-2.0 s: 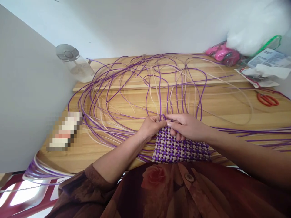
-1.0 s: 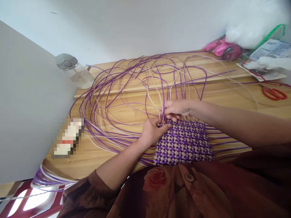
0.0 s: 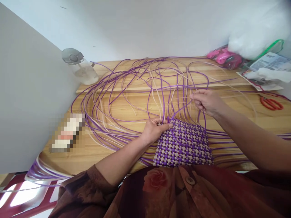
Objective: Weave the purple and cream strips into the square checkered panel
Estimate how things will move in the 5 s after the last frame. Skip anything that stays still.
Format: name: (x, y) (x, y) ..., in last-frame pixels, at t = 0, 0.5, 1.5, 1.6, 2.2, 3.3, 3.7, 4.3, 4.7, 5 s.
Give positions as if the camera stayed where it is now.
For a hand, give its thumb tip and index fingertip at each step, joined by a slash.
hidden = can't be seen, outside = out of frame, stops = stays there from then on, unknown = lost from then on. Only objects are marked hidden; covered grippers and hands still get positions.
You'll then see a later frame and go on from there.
purple weaving strip: (200, 90) (226, 98) (218, 106) (219, 108) (225, 104) (226, 104) (223, 102) (223, 97) (221, 90) (215, 96)
left hand: (175, 125)/(169, 127) (174, 124)/(169, 128) (172, 122)/(168, 125) (171, 121)/(167, 127) (172, 123)/(167, 134) (176, 120)/(172, 126) (174, 121)/(172, 125) (174, 120)/(172, 124) (175, 123)/(170, 126) (175, 123)/(169, 126)
right hand: (188, 96)/(194, 98) (176, 116)/(174, 116) (176, 123)/(177, 126) (176, 120)/(174, 123) (173, 120)/(179, 125) (175, 122)/(182, 127) (177, 140)/(179, 133) (172, 117)/(174, 119) (178, 117)/(177, 119) (185, 131)/(185, 132)

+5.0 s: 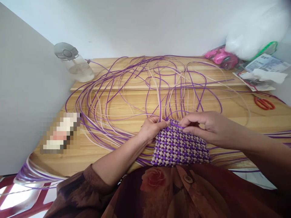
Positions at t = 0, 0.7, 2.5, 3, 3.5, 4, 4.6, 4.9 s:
purple weaving strip: (214, 96) (210, 93) hidden (118, 114) (151, 49) (121, 110) (128, 122) (131, 123)
right hand: (183, 130)/(183, 131) (171, 119)/(166, 118) unknown

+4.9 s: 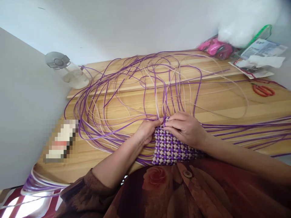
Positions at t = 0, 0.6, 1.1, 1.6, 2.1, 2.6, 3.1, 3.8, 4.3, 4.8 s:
cream weaving strip: hidden hidden hidden hidden hidden hidden hidden hidden (159, 102) (140, 109)
purple weaving strip: hidden hidden hidden hidden hidden (164, 106) (195, 96) (193, 119) (192, 124) (191, 125)
right hand: (169, 129)/(168, 129) (169, 134)/(173, 138) (167, 121)/(174, 129) (173, 85)/(176, 89) (168, 110)/(163, 112) (170, 106)/(167, 108) (169, 122)/(168, 125) (166, 119)/(163, 119) (163, 116)/(161, 118) (169, 114)/(172, 115)

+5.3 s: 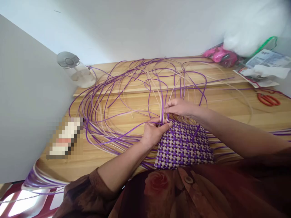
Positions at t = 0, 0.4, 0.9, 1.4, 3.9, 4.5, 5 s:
cream weaving strip: (145, 110) (158, 110) (147, 111) (149, 114) (182, 121) (173, 116) (171, 114)
purple weaving strip: (197, 130) (196, 131) (195, 133) (195, 135) (225, 97) stops
left hand: (174, 124)/(170, 124) (172, 122)/(170, 124) (171, 121)/(169, 124) (169, 119)/(166, 125) (172, 120)/(168, 124) stops
right hand: (166, 112)/(167, 114) (184, 119)/(184, 118) (176, 119)/(166, 115) (173, 118)/(173, 120) (183, 118)/(182, 117) (176, 119)/(175, 120) (170, 116)/(174, 116)

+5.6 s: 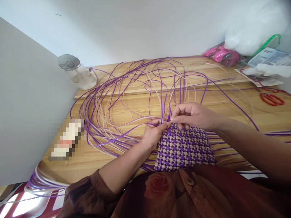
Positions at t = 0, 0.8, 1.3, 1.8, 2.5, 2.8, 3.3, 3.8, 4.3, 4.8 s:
cream weaving strip: (173, 121) (160, 115) (155, 101) (152, 95) (141, 125) (138, 124) (136, 123) (136, 120) stops
left hand: (173, 122)/(169, 126) (171, 123)/(168, 126) (172, 122)/(168, 126) (172, 123)/(168, 124) (168, 121)/(166, 118) (169, 122)/(165, 126) (169, 121)/(165, 126) (172, 121)/(166, 128) (170, 121)/(167, 127) (171, 122)/(168, 125)
right hand: (173, 121)/(176, 122) (156, 103)/(170, 112) unknown

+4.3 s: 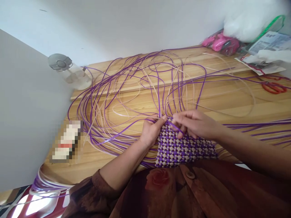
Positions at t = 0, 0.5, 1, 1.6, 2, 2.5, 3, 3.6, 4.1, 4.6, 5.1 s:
purple weaving strip: (126, 128) (126, 128) (126, 128) (130, 131) (197, 78) (218, 102) stops
cream weaving strip: (132, 117) (132, 117) (132, 117) (130, 117) (194, 94) hidden hidden hidden hidden hidden hidden
cream weaving strip: hidden hidden hidden hidden hidden hidden (164, 100) (165, 107) (167, 110) (184, 152) (184, 156)
left hand: (169, 117)/(166, 122) (170, 117)/(167, 121) (170, 130)/(169, 127) (170, 131)/(169, 123) (170, 126)/(167, 126) (171, 120)/(164, 124) (170, 128)/(165, 127) (169, 127)/(162, 125) (169, 130)/(169, 128) (170, 126)/(168, 127) (170, 125)/(167, 127)
right hand: (171, 116)/(172, 125) (170, 81)/(172, 82) (162, 103)/(166, 105) (149, 120)/(149, 118) (212, 57)/(228, 65) (183, 93)/(183, 95) (168, 110)/(167, 107) (166, 109)/(162, 104) (173, 113)/(165, 112) (164, 131)/(157, 124) (164, 111)/(161, 112)

